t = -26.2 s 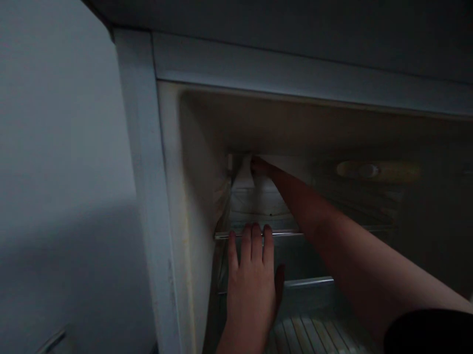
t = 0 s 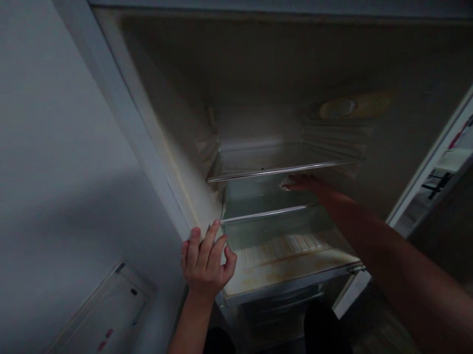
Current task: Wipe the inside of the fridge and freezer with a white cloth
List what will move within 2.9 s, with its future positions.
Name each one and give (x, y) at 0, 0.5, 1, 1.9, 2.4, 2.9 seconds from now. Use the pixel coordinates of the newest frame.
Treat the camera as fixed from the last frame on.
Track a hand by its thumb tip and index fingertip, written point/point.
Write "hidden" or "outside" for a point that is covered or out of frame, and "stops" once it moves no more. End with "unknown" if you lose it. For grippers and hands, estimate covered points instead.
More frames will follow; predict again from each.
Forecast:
white cloth: hidden (236, 204) (317, 195) (273, 251) (324, 246) (313, 218)
left hand: (227, 245)/(228, 236) (227, 246)/(229, 236) (226, 247)/(230, 238) (238, 265)/(242, 258) (274, 236)/(272, 229) (264, 250)/(265, 249)

